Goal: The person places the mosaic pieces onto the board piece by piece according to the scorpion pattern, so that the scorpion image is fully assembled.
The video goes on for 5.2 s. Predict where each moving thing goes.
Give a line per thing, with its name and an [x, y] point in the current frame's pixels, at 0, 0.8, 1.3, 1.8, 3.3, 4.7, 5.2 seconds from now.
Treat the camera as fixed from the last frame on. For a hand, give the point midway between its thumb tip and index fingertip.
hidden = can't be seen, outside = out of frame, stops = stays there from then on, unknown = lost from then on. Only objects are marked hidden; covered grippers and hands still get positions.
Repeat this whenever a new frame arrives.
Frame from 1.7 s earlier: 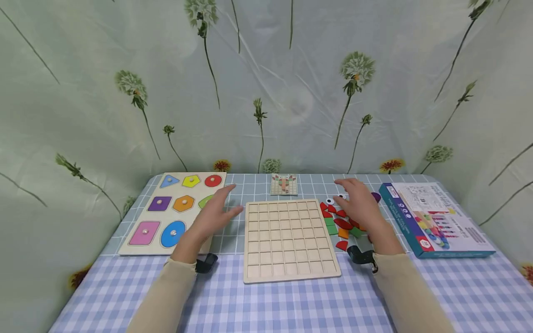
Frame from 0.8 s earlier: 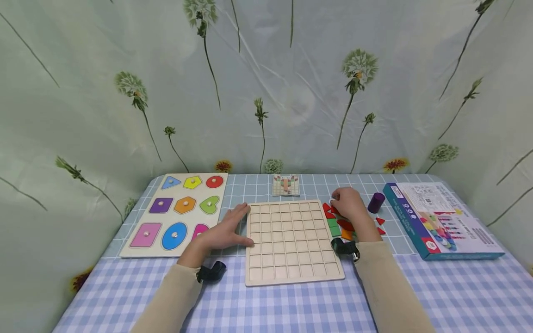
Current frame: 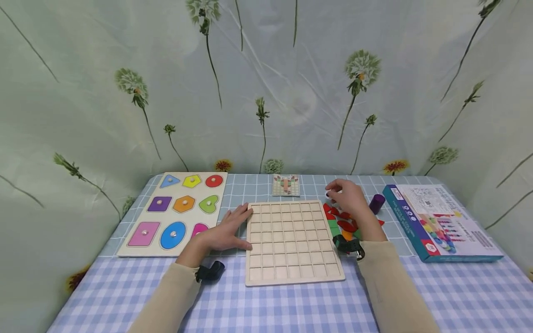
white eye tile: [328, 191] [297, 197] [284, 202] [280, 205] [276, 208] stops
right hand: [327, 191] [290, 191] [281, 201] [277, 204] [277, 209] [339, 196] [337, 200]

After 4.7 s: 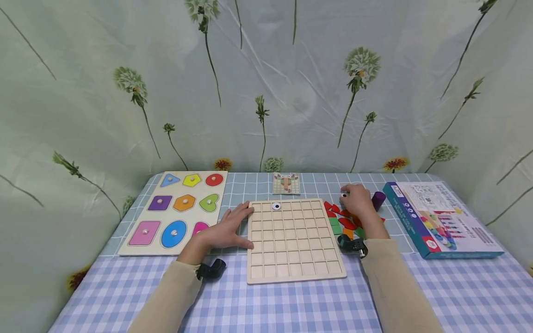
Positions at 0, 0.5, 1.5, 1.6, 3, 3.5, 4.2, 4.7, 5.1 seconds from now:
white eye tile: [345, 194] [341, 197] [324, 188] [320, 189] [295, 205] stops
right hand: [340, 194] [337, 198] [320, 189] [317, 189] [293, 203] [292, 203] [294, 204] [315, 195] [327, 201]

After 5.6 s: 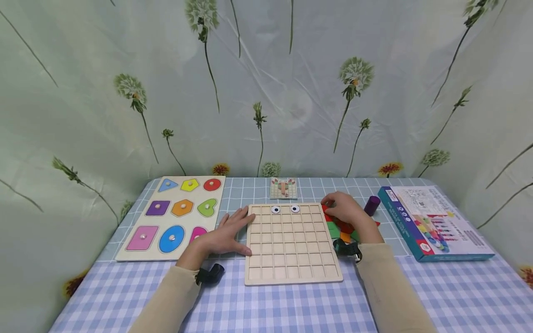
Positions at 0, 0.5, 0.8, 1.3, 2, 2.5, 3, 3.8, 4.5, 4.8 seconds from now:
red quarter-circle tile: [325, 207] [324, 205] [324, 204] [313, 202] [304, 208] stops
right hand: [322, 209] [320, 207] [321, 204] [313, 200] [302, 208] [303, 208] [302, 209] [302, 210] [322, 204] [327, 211]

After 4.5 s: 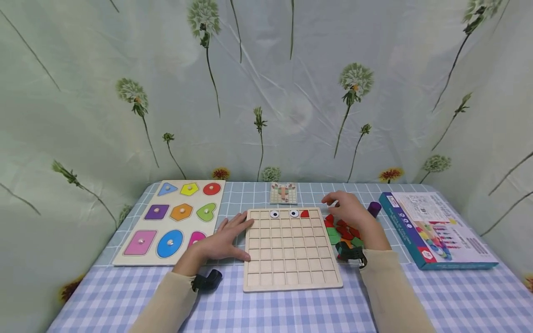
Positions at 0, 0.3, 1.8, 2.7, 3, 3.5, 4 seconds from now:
red quarter-circle tile: hidden [332, 215] [325, 213] [316, 219] stops
right hand: [323, 208] [327, 216] [324, 212] [313, 219] stops

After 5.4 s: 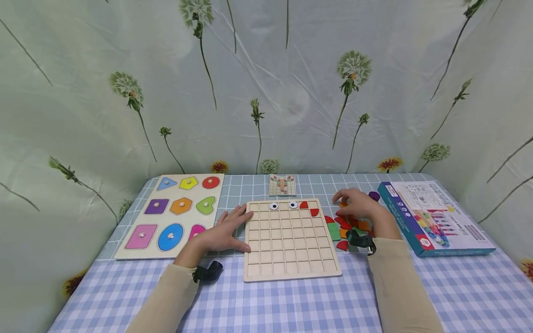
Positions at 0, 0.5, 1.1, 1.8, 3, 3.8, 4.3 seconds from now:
green square tile: hidden hidden [353, 205] [356, 207] [329, 198] [305, 211] [308, 210]
right hand: [334, 209] [337, 208] [346, 208] [351, 209] [327, 198] [303, 210] [306, 211]

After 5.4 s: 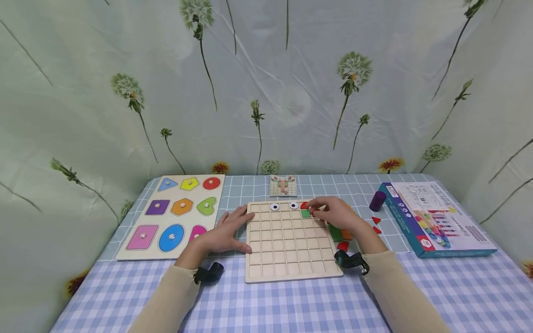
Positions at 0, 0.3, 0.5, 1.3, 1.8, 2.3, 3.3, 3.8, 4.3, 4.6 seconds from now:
small red mosaic tile: [341, 214] [341, 214] [341, 214] [341, 212] [339, 210] [327, 207] [300, 212] [297, 212] stops
right hand: [309, 210] [324, 201] [334, 202] [338, 215] [336, 210] [323, 208] [298, 209] [294, 210] [292, 213] [292, 214]

